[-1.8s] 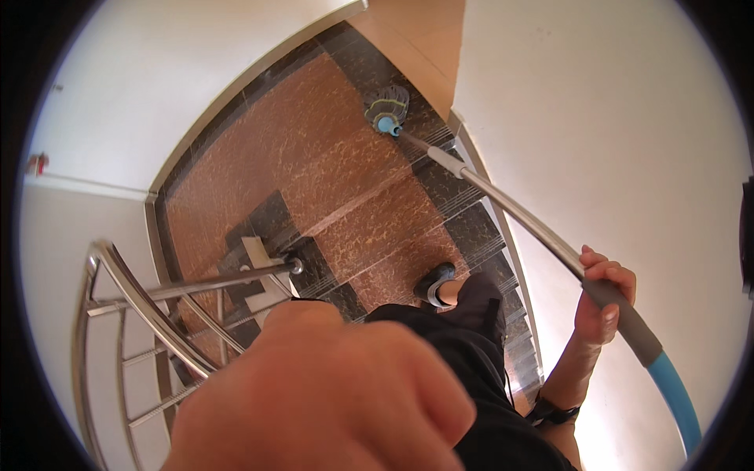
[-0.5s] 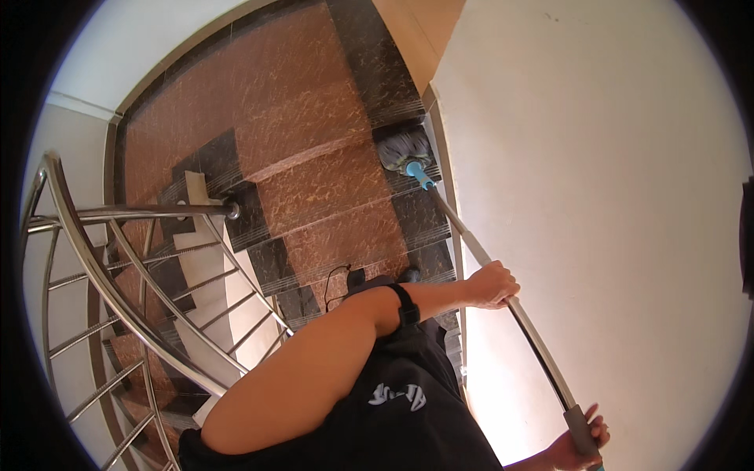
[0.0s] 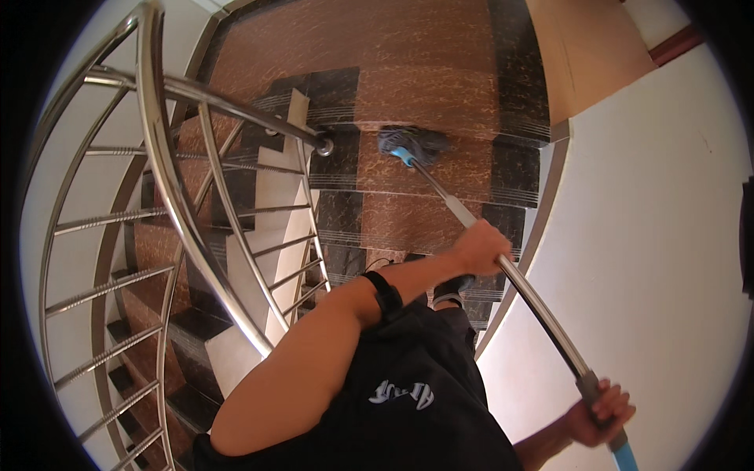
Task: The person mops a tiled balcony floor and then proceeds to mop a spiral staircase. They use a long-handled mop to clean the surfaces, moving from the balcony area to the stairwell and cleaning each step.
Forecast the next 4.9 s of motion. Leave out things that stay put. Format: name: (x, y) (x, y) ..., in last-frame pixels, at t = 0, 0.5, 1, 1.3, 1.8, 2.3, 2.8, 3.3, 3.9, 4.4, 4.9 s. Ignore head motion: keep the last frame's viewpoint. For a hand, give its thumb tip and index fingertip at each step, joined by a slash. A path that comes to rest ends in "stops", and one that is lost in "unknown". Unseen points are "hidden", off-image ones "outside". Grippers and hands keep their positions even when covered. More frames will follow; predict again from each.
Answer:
long-handled mop with blue grip: (476, 228) (443, 230) (491, 290) (512, 304) (444, 235) (427, 234) (425, 243) (487, 293) (462, 268) (431, 246) (422, 243)
left hand: (507, 261)/(495, 259) (477, 267)/(468, 257) (520, 371)/(517, 353) (533, 390)/(531, 374) (466, 288)/(464, 274) (422, 236)/(426, 233) (426, 244)/(431, 242) (496, 323)/(499, 321) (480, 311)/(479, 303) (426, 257)/(429, 253) (410, 238)/(418, 235)

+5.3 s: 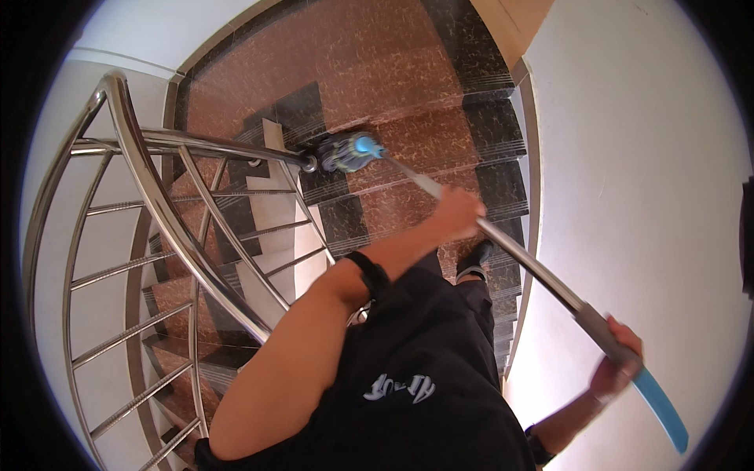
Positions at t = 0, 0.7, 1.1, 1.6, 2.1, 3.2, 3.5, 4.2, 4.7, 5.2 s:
long-handled mop with blue grip: (467, 210) (416, 199) (547, 195) (503, 187) (480, 213) (538, 271) (581, 233) (394, 233) (404, 242) (447, 252)
left hand: (468, 227)/(475, 221) (415, 203)/(414, 199) (574, 217)/(576, 216) (525, 198)/(521, 192) (504, 218)/(492, 221) (552, 276)/(532, 273) (592, 233)/(576, 236) (440, 223)/(421, 231) (425, 242)/(420, 243) (488, 289)/(485, 279)
right hand: (628, 365)/(619, 335) (565, 289)/(558, 278) unknown

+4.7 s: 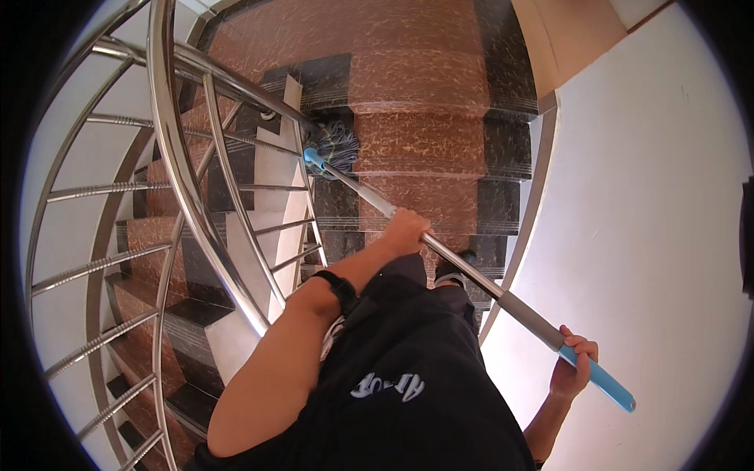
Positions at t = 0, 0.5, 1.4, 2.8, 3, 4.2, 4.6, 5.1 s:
long-handled mop with blue grip: (415, 230) (450, 250) (415, 242) (413, 245) (427, 249) (473, 271) (453, 287) (415, 285)
left hand: (427, 236)/(423, 235) (483, 293)/(482, 283) (430, 260)/(430, 256) (418, 261)/(417, 255) (434, 271)/(432, 263) (487, 286)/(478, 283) (458, 291)/(454, 288) (405, 275)/(402, 275)
right hand: (586, 353)/(577, 352) (635, 417)/(625, 418) (578, 378)/(572, 378) (564, 380)/(557, 377) (581, 396)/(571, 392) (586, 422)/(578, 423) (542, 408)/(535, 408) (512, 368)/(508, 369)

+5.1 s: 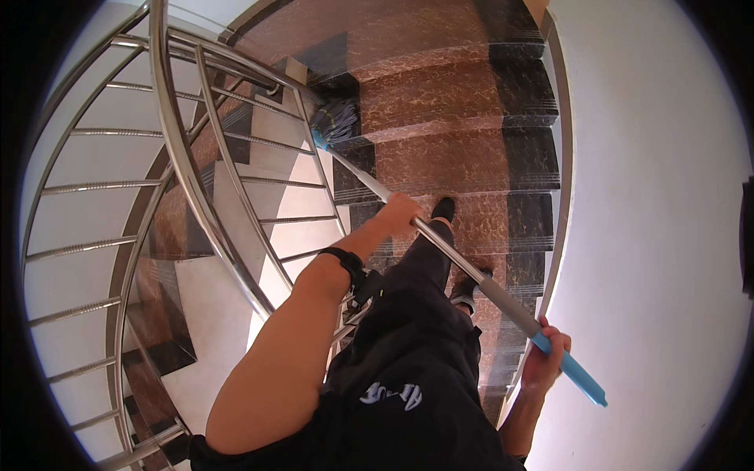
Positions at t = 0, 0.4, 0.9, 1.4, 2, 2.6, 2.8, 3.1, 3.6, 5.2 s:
long-handled mop with blue grip: (412, 219) (408, 227) (534, 245) (515, 212) (607, 279) (561, 278) (610, 284) (607, 283) (606, 265) (602, 301)
left hand: (413, 224)/(409, 223) (406, 232)/(401, 226) (545, 279)/(545, 271) (524, 229)/(531, 214) (599, 285)/(603, 277) (551, 274)/(552, 271) (592, 273)/(598, 268) (590, 274)/(597, 265) (601, 268)/(597, 261) (598, 342)/(607, 341)
right hand: (559, 338)/(553, 340) (557, 352)/(552, 353) outside (629, 438)/(620, 435) outside outside outside outside outside unknown

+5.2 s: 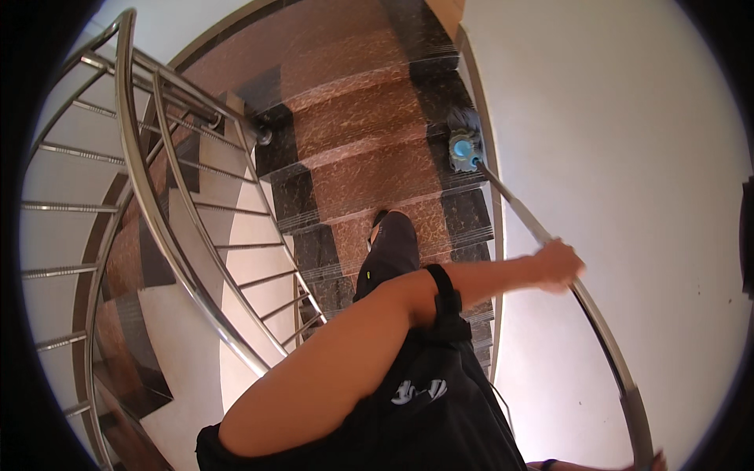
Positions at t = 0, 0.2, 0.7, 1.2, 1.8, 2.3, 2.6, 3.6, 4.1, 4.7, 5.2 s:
long-handled mop with blue grip: (549, 245) (483, 219) (349, 216) (446, 236) (502, 255) (358, 229) (365, 249) (473, 273) (410, 294) (514, 299) (521, 333)
left hand: (559, 280)/(567, 278) (497, 241)/(502, 237) (359, 225)/(360, 218) (457, 250)/(463, 249) (518, 277)/(532, 259) (366, 235)/(370, 223) (375, 257)/(380, 248) (504, 288)/(503, 278) (433, 286)/(428, 289) (516, 281)/(518, 269) (527, 319)/(520, 313)

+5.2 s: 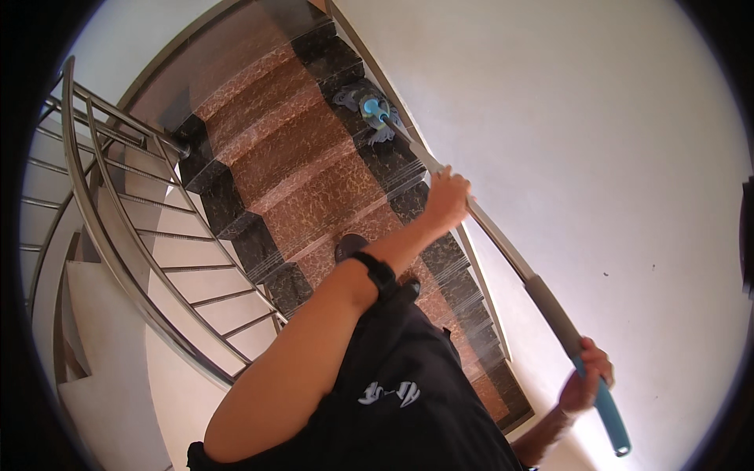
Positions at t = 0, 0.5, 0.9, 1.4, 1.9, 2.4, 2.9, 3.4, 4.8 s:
long-handled mop with blue grip: (462, 195) (513, 261) (431, 214) (303, 251) (326, 272) (456, 243) (375, 238) (302, 261) (375, 304)
left hand: (476, 199)/(463, 196) (526, 292)/(524, 291) (457, 237)/(450, 230) (317, 263)/(314, 259) (342, 281)/(338, 278) (487, 265)/(482, 262) (401, 247)/(400, 240) (309, 267)/(308, 258) (371, 307)/(373, 300)
right hand: (592, 370)/(586, 368) outside/(634, 464) (635, 323)/(625, 332) (442, 256)/(442, 258) (483, 261)/(479, 263) (702, 349)/(692, 342) (599, 281)/(590, 293) (428, 278)/(426, 278) (500, 307)/(495, 310)

